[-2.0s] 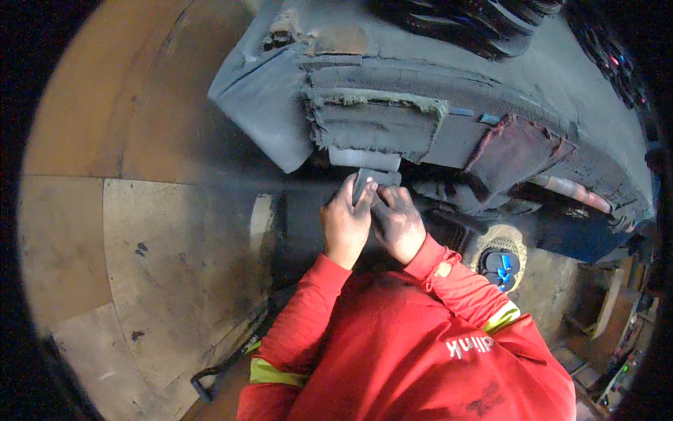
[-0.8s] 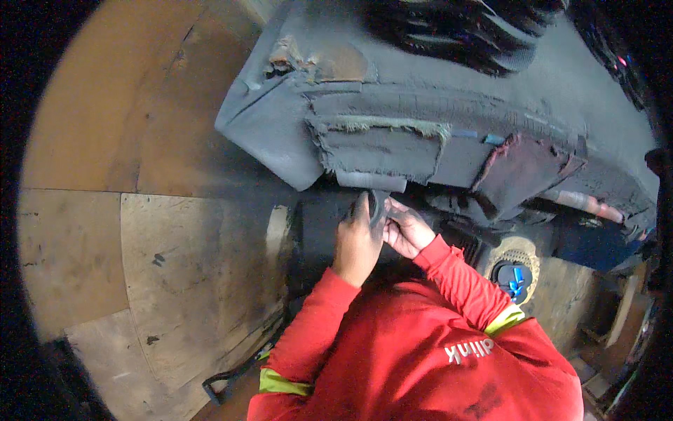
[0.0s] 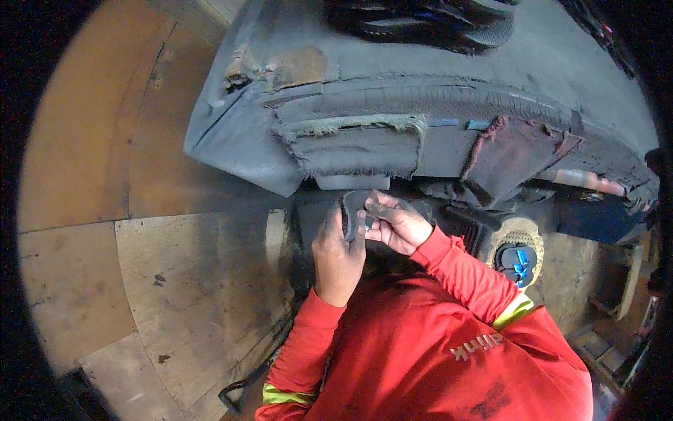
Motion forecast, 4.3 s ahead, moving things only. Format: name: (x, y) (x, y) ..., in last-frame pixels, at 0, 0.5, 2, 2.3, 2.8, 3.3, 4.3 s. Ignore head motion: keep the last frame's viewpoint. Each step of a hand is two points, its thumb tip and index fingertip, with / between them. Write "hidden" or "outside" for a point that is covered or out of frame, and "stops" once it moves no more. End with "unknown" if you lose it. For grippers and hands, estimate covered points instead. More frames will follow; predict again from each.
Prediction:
black flip-flop with brown strap: (355, 214) (363, 211) (350, 216) (372, 212) (357, 214) (359, 215) (368, 233)
left hand: (359, 215)/(346, 200) (367, 210)/(357, 207) (357, 224)/(336, 199) (382, 208)/(371, 197) (356, 220)/(345, 217) (363, 228)/(346, 206) (378, 215)/(377, 202)
right hand: (371, 201)/(362, 196) (380, 200)/(368, 203) (367, 205)/(356, 197) (389, 210)/(374, 213) (375, 200)/(366, 199) (373, 204)/(361, 195) (377, 225)/(363, 200)

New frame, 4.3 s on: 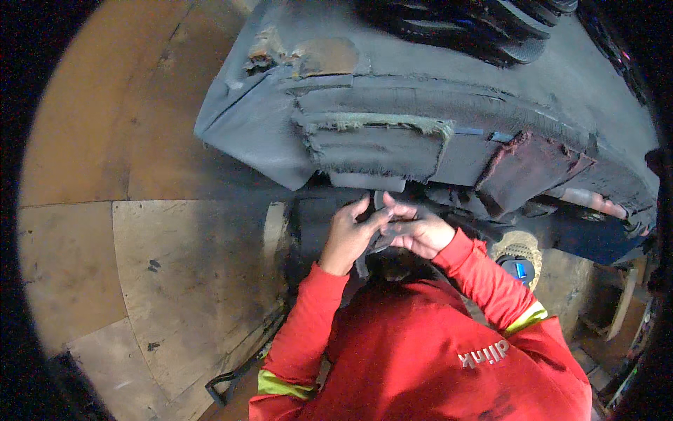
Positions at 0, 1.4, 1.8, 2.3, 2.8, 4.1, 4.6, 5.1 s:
black flip-flop with brown strap: (375, 234) (368, 245) (391, 226) (377, 213) (390, 214) (362, 216) (372, 213) (379, 209)
left hand: (387, 216)/(386, 203) (382, 219)/(379, 218) (389, 236)/(392, 209) (381, 208)/(371, 195) (392, 198)/(388, 200) (361, 220)/(354, 208) (375, 217)/(370, 210) (384, 210)/(374, 200)
right hand: (385, 227)/(373, 199) (388, 233)/(377, 212) (404, 243)/(392, 210) (377, 241)/(371, 218) (390, 240)/(387, 221) (381, 211)/(366, 209) (392, 210)/(377, 206) (396, 204)/(383, 202)

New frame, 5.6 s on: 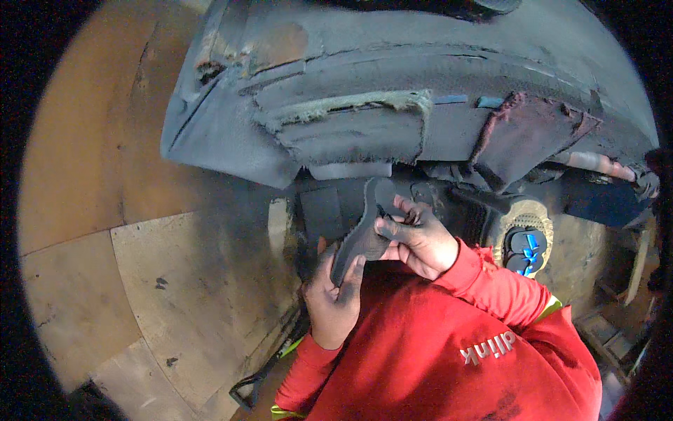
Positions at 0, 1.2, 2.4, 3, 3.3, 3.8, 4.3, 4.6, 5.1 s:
black flip-flop with brown strap: (365, 229) (382, 219) (380, 221) (371, 229) (356, 222) (384, 216) (374, 211) (361, 224) (374, 211)
left hand: (360, 263)/(345, 247) (394, 244)/(368, 206) (390, 232)/(383, 186) (374, 248)/(374, 214) (365, 226)/(363, 204) (383, 219)/(384, 206) (370, 209)/(366, 195) (360, 208)/(360, 200) (374, 224)/(369, 192)
right hand: (381, 223)/(376, 198) (388, 213)/(372, 199) (389, 209)/(375, 195) (384, 272)/(368, 205) (366, 264)/(352, 219) (392, 253)/(384, 188) (374, 242)/(367, 214) (364, 254)/(353, 230) (389, 249)/(370, 208)

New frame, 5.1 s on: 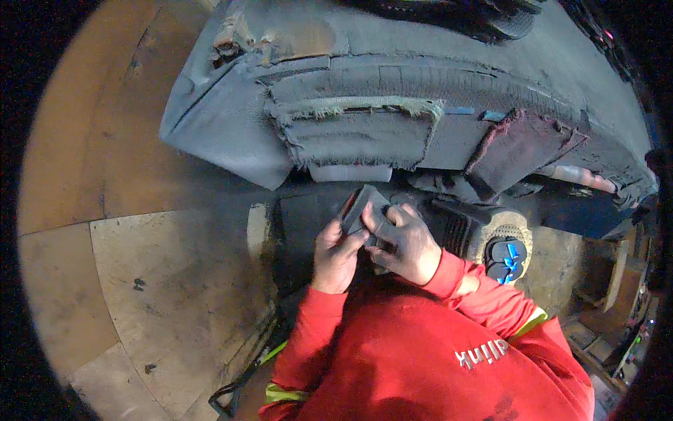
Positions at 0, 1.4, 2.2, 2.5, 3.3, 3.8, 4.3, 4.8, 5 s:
black flip-flop with brown strap: (366, 216) (372, 212) (383, 208) (388, 207) (379, 209) (356, 206) (319, 288) (361, 202) (335, 230)
left hand: (366, 228)/(361, 197) (370, 208)/(365, 200) (378, 200)/(375, 191) (377, 213)/(371, 191) (373, 196)/(367, 196) (338, 217)/(337, 210) (275, 318)/(291, 258) (359, 219)/(347, 201) (329, 275)/(313, 263)
right hand: (378, 255)/(362, 212) (377, 246)/(373, 223) (395, 241)/(382, 212) (397, 232)/(379, 209) (390, 237)/(388, 228) (371, 245)/(346, 216) (357, 306)/(331, 277) (383, 187)/(360, 182) (363, 211)/(338, 208)

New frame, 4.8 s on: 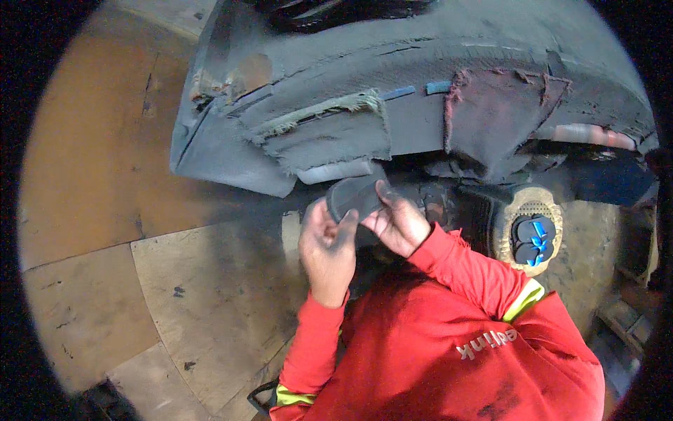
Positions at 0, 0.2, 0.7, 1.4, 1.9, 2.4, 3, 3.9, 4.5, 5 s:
black flip-flop with brown strap: (357, 197) (332, 225) (375, 220) (364, 199) (356, 232) (392, 237) (373, 190) (374, 218) (368, 197) (338, 209)
left hand: (353, 212)/(341, 198) (331, 266)/(316, 257) (371, 191)/(370, 186) (353, 207)/(341, 202) (376, 274)/(356, 271) (377, 205)/(380, 205) (352, 211)/(355, 214) (360, 214)/(353, 200) (359, 192)/(351, 182) (310, 225)/(309, 214)
right hand: (380, 180)/(359, 178) (358, 205)/(337, 204) (382, 211)/(380, 207) (400, 192)/(398, 196) (372, 197)/(362, 198) (393, 204)/(383, 203) (424, 173)/(412, 199) (389, 250)/(382, 206) (380, 225)/(368, 188) (371, 238)/(330, 213)

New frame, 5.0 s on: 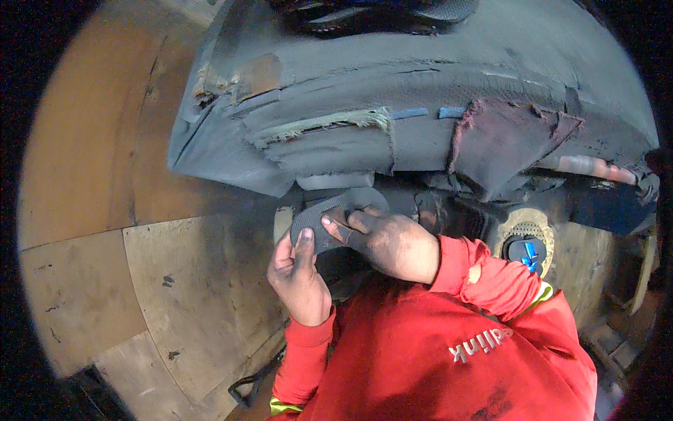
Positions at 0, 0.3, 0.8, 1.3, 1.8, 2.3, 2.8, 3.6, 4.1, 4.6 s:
black flip-flop with brown strap: (334, 218) (337, 236) (369, 143) (533, 56) stops
black flip-flop with brown strap: hidden hidden hidden hidden hidden (350, 254) (347, 221) (358, 210) (358, 214) (364, 214)
left hand: (306, 232)/(305, 219) (326, 279)/(316, 266) (373, 175)/(370, 177) unknown
right hand: (365, 248)/(326, 221) (378, 272)/(332, 258) (410, 208)/(415, 160) (543, 98)/(543, 70) (512, 192)/(528, 157) (357, 283)/(361, 229) (360, 250)/(353, 212) (373, 237)/(363, 207) (369, 249)/(359, 215) (387, 240)/(365, 216)

